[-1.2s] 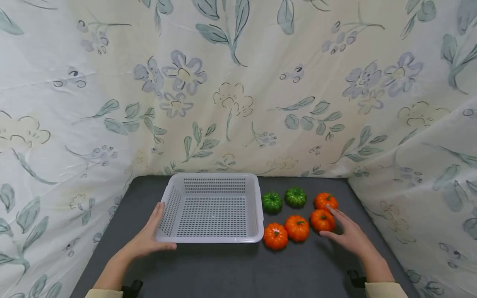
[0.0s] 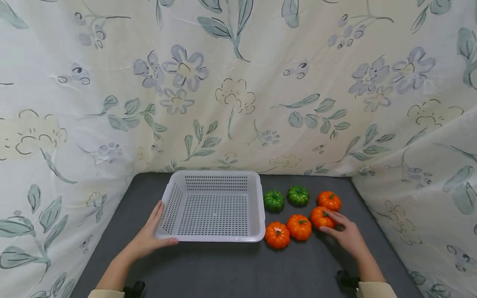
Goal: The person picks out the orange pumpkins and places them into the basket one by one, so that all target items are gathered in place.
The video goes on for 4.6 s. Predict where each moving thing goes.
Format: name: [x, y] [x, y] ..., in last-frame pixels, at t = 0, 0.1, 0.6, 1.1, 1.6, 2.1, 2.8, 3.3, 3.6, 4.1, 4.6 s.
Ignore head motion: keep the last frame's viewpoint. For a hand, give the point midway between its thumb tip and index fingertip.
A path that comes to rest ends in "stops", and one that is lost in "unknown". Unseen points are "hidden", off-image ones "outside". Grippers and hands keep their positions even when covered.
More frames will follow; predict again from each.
orange pumpkin: [323, 219] [323, 217] [321, 211] [311, 206] [303, 207] [295, 202] [281, 200] [272, 199] [266, 198] [257, 194] [248, 194]
right hand: [324, 220] [325, 218] [322, 211] [314, 208] [305, 208] [297, 205] [282, 203] [273, 200] [267, 200] [258, 197] [248, 196]

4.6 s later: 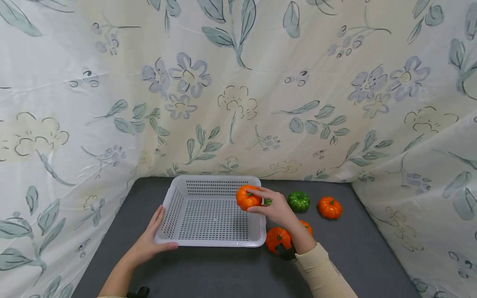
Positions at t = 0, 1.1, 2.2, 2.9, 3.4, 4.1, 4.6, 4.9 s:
orange pumpkin: [249, 198] [234, 194] [219, 191] [210, 193] [205, 194] [203, 199] [204, 205] [203, 204]
right hand: [250, 200] [234, 197] [218, 193] [209, 194] [205, 195] [202, 199] [203, 205] [202, 205]

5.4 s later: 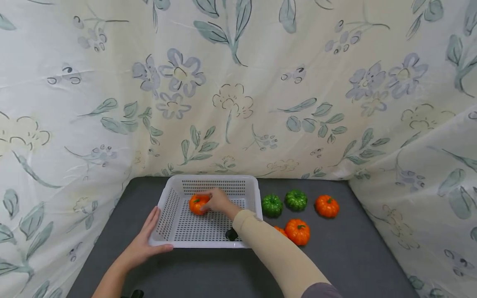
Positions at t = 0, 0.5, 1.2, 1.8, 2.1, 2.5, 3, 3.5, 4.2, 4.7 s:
right hand: [198, 203] [202, 192] [206, 186] [219, 190] [225, 194] [234, 195] [246, 195] [262, 197] [293, 192] [315, 194]

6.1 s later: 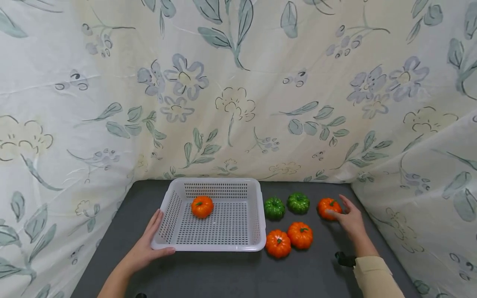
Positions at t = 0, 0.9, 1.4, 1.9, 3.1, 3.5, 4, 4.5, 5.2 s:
orange pumpkin: [329, 209] [328, 206] [324, 195] [309, 189] [255, 183] [240, 182] [225, 187] [220, 199] [222, 207]
right hand: [338, 203] [332, 204] [326, 194] [313, 187] [259, 185] [242, 183] [225, 189] [221, 201] [223, 207]

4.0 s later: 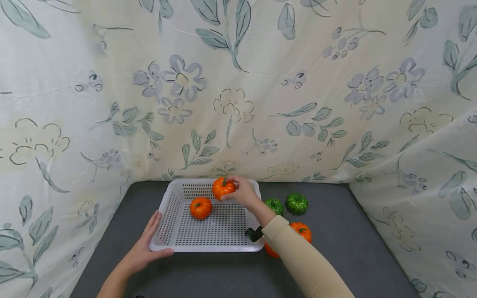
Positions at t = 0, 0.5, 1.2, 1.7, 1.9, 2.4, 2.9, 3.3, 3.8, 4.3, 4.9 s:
orange pumpkin: [224, 190] [220, 200] [221, 209] stops
right hand: [223, 191] [220, 202] [222, 208] [221, 203] [220, 197] [227, 186] [242, 184] [254, 189] [272, 199] [286, 209] [303, 226]

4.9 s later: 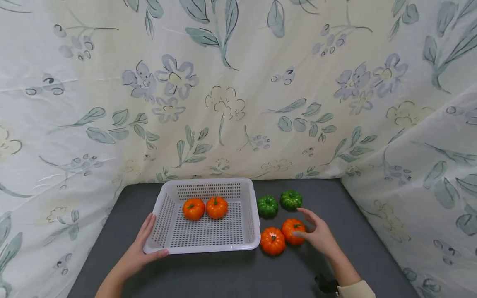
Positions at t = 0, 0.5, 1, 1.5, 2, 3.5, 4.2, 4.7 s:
orange pumpkin: [294, 232] [295, 235] [298, 231] [291, 219] [268, 216] [210, 223] [189, 228] [188, 233]
right hand: [297, 220] [293, 230] [296, 226] [289, 217] [268, 214] [208, 221] [185, 229] [186, 236]

